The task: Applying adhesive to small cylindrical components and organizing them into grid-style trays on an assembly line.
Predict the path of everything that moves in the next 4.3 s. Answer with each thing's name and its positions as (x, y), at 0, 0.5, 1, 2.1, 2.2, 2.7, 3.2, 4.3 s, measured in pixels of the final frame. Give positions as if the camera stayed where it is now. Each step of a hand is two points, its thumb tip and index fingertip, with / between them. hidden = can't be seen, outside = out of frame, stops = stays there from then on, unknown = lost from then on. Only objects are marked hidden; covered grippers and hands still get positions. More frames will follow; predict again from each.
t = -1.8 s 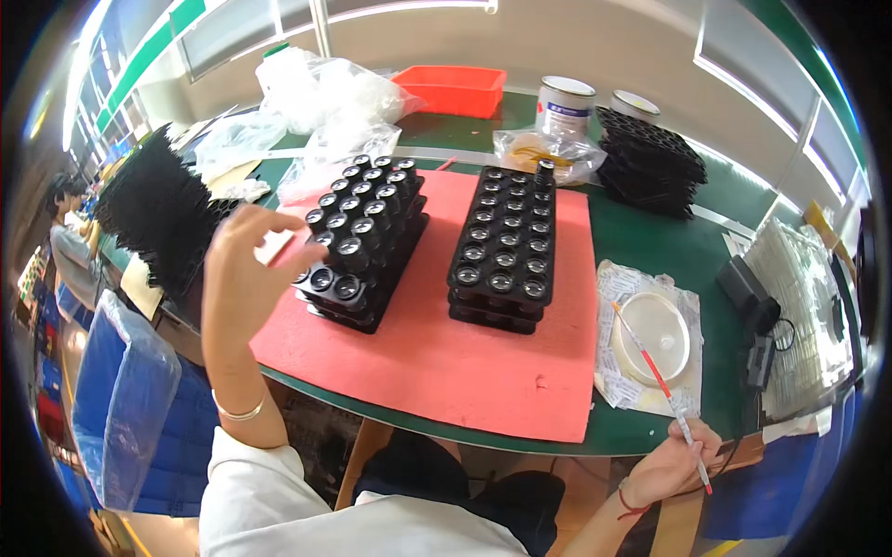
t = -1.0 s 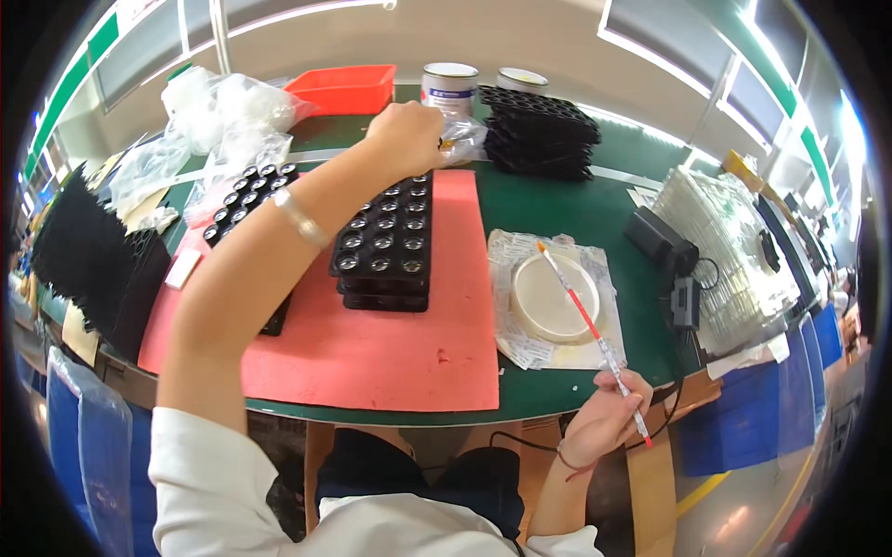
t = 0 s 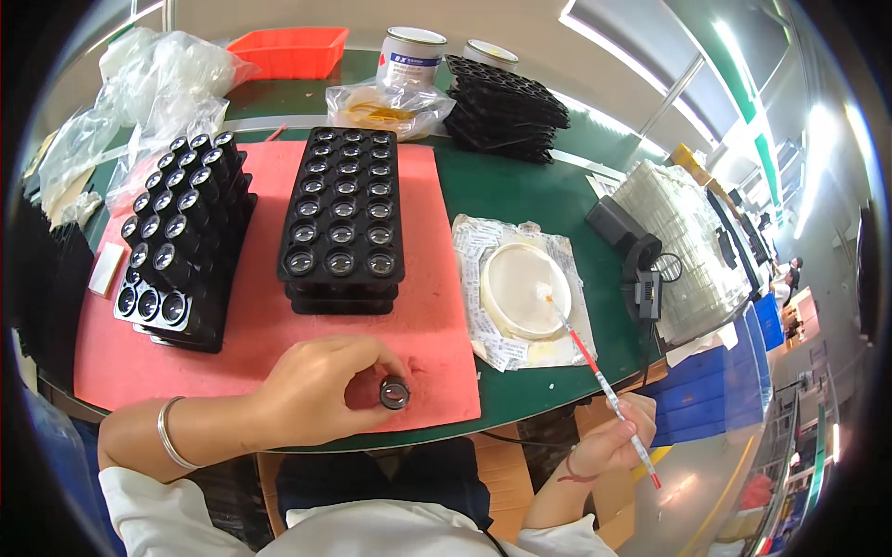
thin red and white brush: (604, 386) (597, 377) (545, 366) (538, 369) (544, 368) (536, 373) (538, 374) (547, 353)
black cylindrical lens component: (394, 394) (406, 360) (395, 332) (396, 326) (393, 326) (391, 331) (399, 331) (336, 387)
left hand: (387, 404)/(392, 374) (404, 387)/(401, 352) (402, 360)/(393, 344) (398, 349)/(395, 343) (398, 349)/(393, 339) (404, 360)/(386, 340) (396, 355)/(404, 337) (327, 401)/(308, 347)
right hand: (629, 421)/(624, 403) (651, 406)/(622, 403) (636, 391)/(607, 385) (625, 393)/(595, 393) (630, 392)/(600, 393) (623, 390)/(593, 393) (625, 390)/(596, 398) (616, 399)/(593, 391)

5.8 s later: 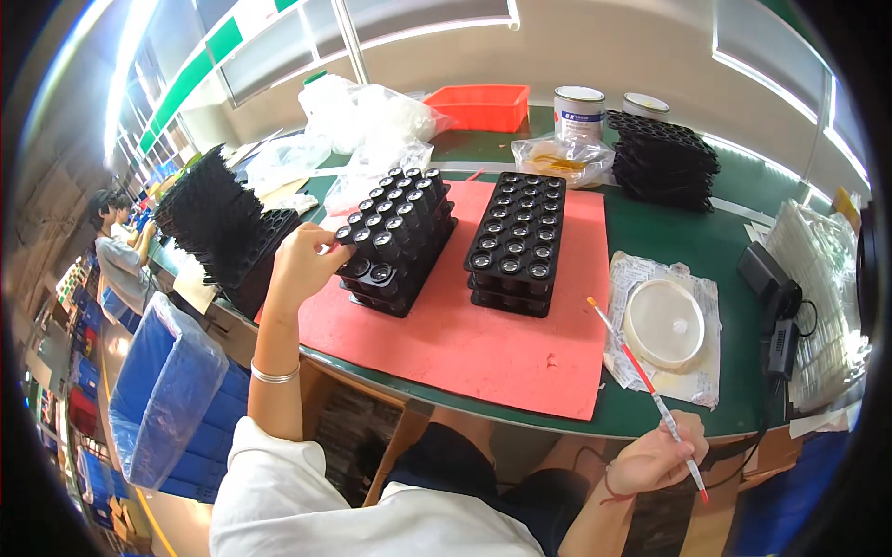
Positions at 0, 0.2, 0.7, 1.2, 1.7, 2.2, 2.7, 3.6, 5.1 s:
thin red and white brush: (651, 393) (653, 398) (687, 377) (708, 381) (701, 389) (710, 387) (717, 383) (642, 409) (655, 387)
black plastic grid tray: (520, 224) (520, 224) (516, 225) (537, 156) (682, 144) (665, 131) stops
black cylindrical lens component: hidden hidden hidden (478, 268) (478, 268) (478, 268) (480, 269) (525, 334) (462, 305)
left hand: (348, 251)/(334, 247) (340, 246)/(323, 225) (556, 225)/(510, 163) (589, 175)/(536, 119) (678, 144)/(669, 125) (636, 214)/(624, 177) (482, 286)/(464, 263) (518, 349)/(521, 335) (446, 311)/(442, 281)
right hand: (691, 441)/(681, 430) (689, 444)/(681, 431) (696, 444)/(694, 420) (710, 450)/(706, 430) (698, 464)/(697, 442) (711, 459)/(709, 438) (732, 447)/(723, 431) (711, 441)/(690, 440) (712, 429)/(692, 428)

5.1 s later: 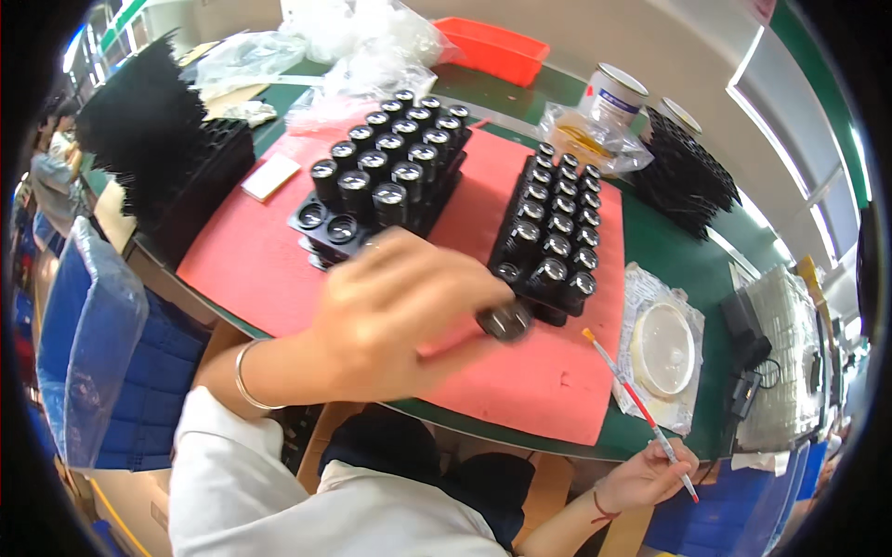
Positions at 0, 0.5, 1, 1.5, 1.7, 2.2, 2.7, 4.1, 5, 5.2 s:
thin red and white brush: (645, 412) (639, 412) (637, 414) (637, 415) (639, 414) (645, 414) (693, 450) (647, 442) (667, 416) (664, 413)
black cylindrical lens component: (505, 320) (367, 222) (374, 224) stops
black cylindrical lens component: (549, 276) (549, 276) (549, 276) (549, 276) (549, 276) (556, 276) (558, 391) (578, 361) (351, 236) (330, 203)
left hand: (473, 319)/(489, 287) (369, 243)/(348, 220) (371, 248)/(347, 226) (370, 249)/(342, 207) (456, 286)/(447, 243) (543, 288)/(532, 268) (528, 392)/(557, 372) (565, 384)/(569, 365) (364, 261)/(341, 217) (332, 230)/(310, 200)
right hand: (693, 464)/(673, 457) (686, 462)/(664, 456) (682, 461)/(662, 455) (680, 462)/(659, 455) (683, 461)/(662, 455) (687, 469)/(672, 456) (706, 497)/(696, 483) (698, 497)/(679, 484) (701, 466)/(679, 461) (698, 463)/(679, 459)

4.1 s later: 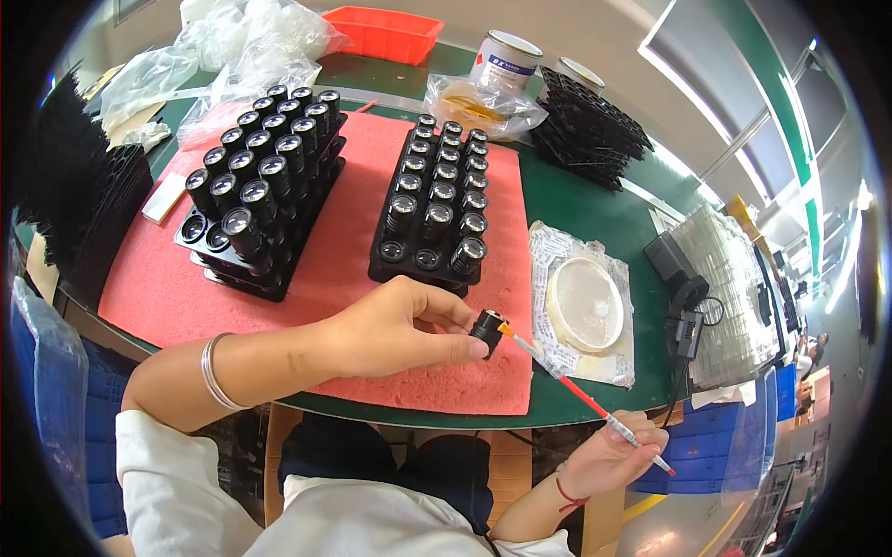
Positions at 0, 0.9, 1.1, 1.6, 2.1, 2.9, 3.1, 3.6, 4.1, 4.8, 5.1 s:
thin red and white brush: (590, 401) (606, 370) (602, 367) (602, 373) (605, 374) (632, 400) (637, 404) (600, 400) (603, 401) (616, 367) (612, 364)
black cylindrical lens component: (486, 331) (216, 242) (202, 213) (215, 219) (208, 222) stops
black cylindrical lens component: (468, 255) (468, 255) (468, 255) (468, 255) (466, 255) (499, 353) (500, 343) (503, 333) (503, 333) (474, 350) (164, 214)
left hand: (476, 357)/(480, 337) (235, 265)/(202, 225) (208, 240)/(183, 214) (217, 251)/(196, 223) (451, 283)/(435, 255) (478, 371)/(501, 339) (490, 365)/(493, 337) (501, 358)/(485, 346) (497, 353)/(495, 339) (428, 352)/(457, 310) (179, 239)/(158, 214)
right hand: (662, 448)/(637, 438) (657, 415)/(632, 413) (654, 412)/(631, 411) (655, 415)/(627, 414) (662, 420)/(636, 411) (662, 436)/(643, 429) (673, 438)/(650, 429) (674, 444)/(649, 437) (670, 443)/(644, 437) (657, 412)/(636, 401) (659, 409)/(636, 400)

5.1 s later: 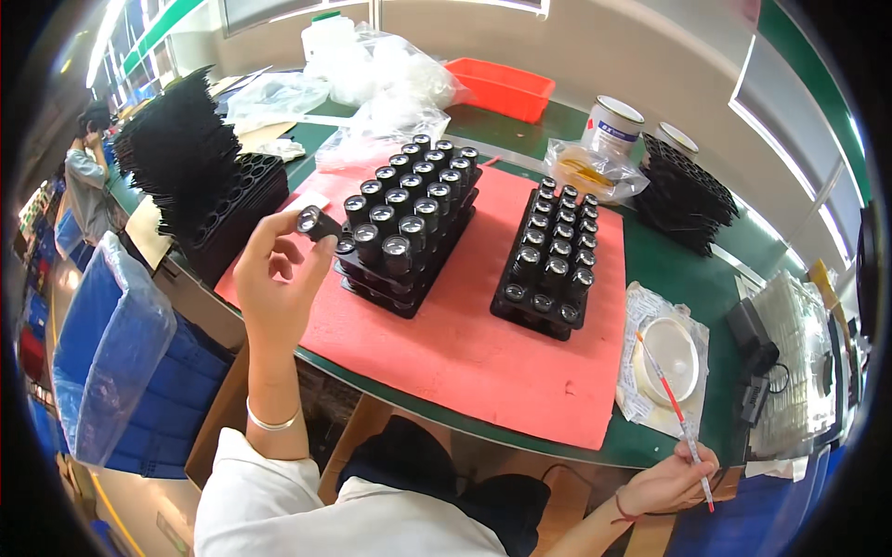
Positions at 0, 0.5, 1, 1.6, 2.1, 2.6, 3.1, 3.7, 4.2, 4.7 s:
black cylindrical lens component: (318, 224) (337, 227) (334, 227) (334, 227) (334, 227) hidden hidden hidden hidden hidden
black plastic grid tray: (240, 188) (240, 188) (260, 180) (248, 186) (260, 116) (395, 185) (395, 190) (404, 194) stops
left hand: (332, 248)/(315, 223) (332, 249)/(320, 230) (283, 209)/(260, 177) (256, 201)/(223, 168) (302, 143)/(246, 98) (452, 182)/(384, 132) (453, 189)/(387, 144) (458, 193)/(375, 170) (460, 198)/(387, 164) (462, 197)/(386, 161)
right hand: (713, 462)/(695, 453) (711, 466)/(690, 458) (707, 470)/(686, 462) (707, 468)/(685, 462) (706, 465)/(684, 461) (699, 468)/(679, 463) (694, 469)/(678, 464) (697, 468)/(680, 464) stops

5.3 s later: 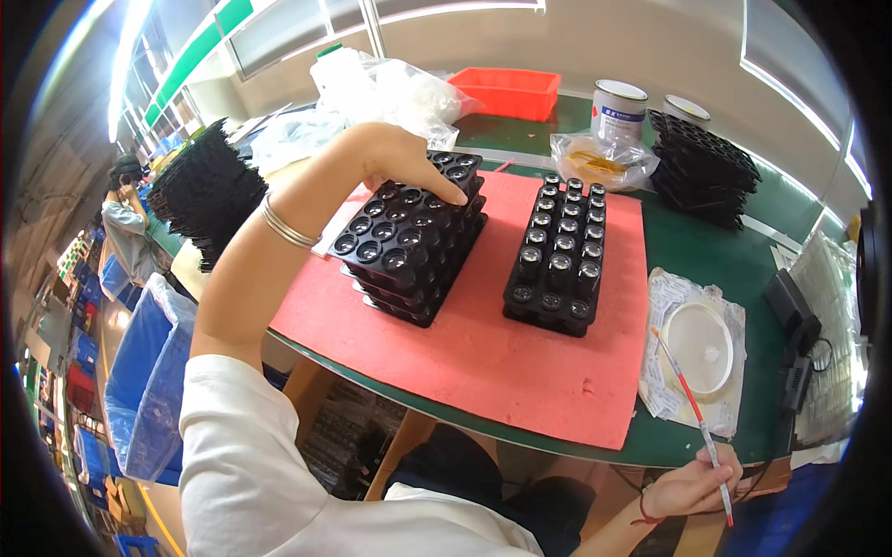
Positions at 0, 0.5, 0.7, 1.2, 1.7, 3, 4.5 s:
thin red and white brush: (700, 419) (699, 423) (697, 422) (733, 433) (730, 447) (671, 432) (692, 416)
black cylindrical lens component: (528, 263) (528, 263) (527, 259) (564, 360) (564, 364) (584, 356) (471, 150)
left hand: (457, 206)/(402, 173) (527, 286)/(512, 227) (530, 273)/(526, 204) (559, 363)/(584, 325) (553, 380)/(562, 344) (576, 373)/(588, 358) (466, 164)/(459, 141)
right hand: (732, 466)/(714, 461) (732, 466)/(715, 460) (732, 464)/(714, 458) (756, 489)/(743, 477) (747, 491)/(736, 482) (727, 486)/(707, 481) (730, 459)/(713, 448)

